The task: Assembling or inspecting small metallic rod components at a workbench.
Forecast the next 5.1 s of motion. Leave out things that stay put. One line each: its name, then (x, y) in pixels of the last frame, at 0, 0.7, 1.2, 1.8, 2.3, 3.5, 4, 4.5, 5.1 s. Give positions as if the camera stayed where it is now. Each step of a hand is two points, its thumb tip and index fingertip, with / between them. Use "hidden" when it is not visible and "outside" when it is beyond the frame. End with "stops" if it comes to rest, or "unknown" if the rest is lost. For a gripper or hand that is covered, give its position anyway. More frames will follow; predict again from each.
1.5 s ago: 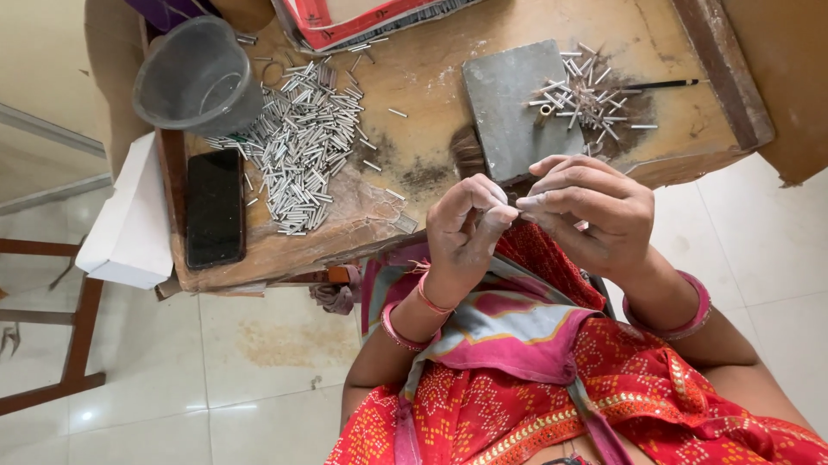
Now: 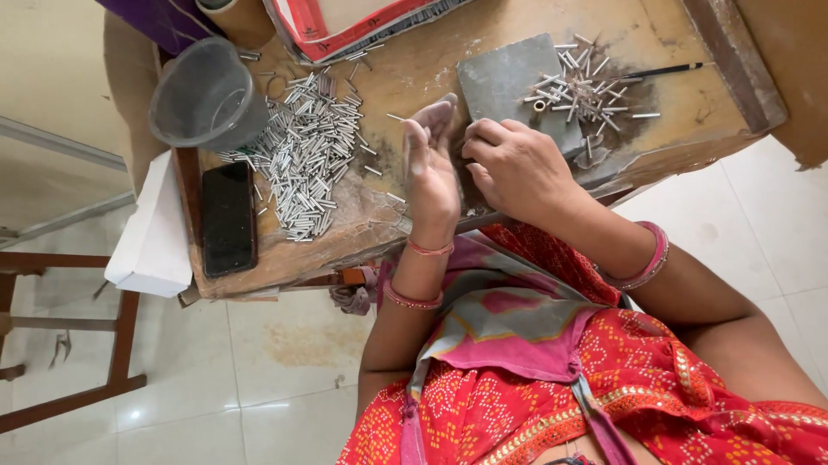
small thin metal tube: hidden (466, 160) (491, 174) (445, 164) (447, 170) (472, 171) (482, 173) (494, 175) (504, 181)
left hand: (403, 127)/(440, 106) (459, 168)/(458, 159) (478, 175)/(475, 170) (431, 167)/(430, 167) (448, 174)/(445, 173) (459, 172)/(460, 165) (478, 190)/(482, 179) (492, 186)/(481, 184) (497, 192)/(478, 189)
right hand: (473, 169)/(467, 157) (480, 163)/(478, 150) (495, 191)/(490, 178) (490, 163)/(494, 150) (460, 195)/(449, 170) (487, 186)/(486, 175) (506, 172)/(501, 171) (523, 182)/(520, 176) (516, 184)/(514, 177)

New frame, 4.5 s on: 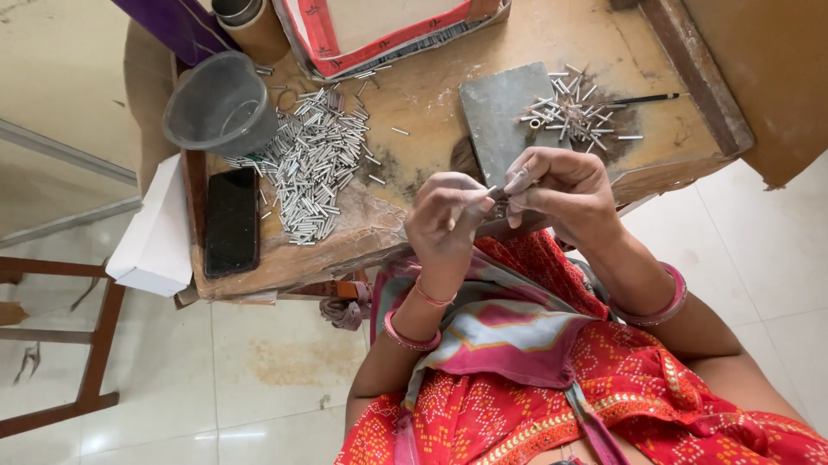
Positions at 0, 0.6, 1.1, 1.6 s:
small thin metal tube: (492, 191) (500, 197) stops

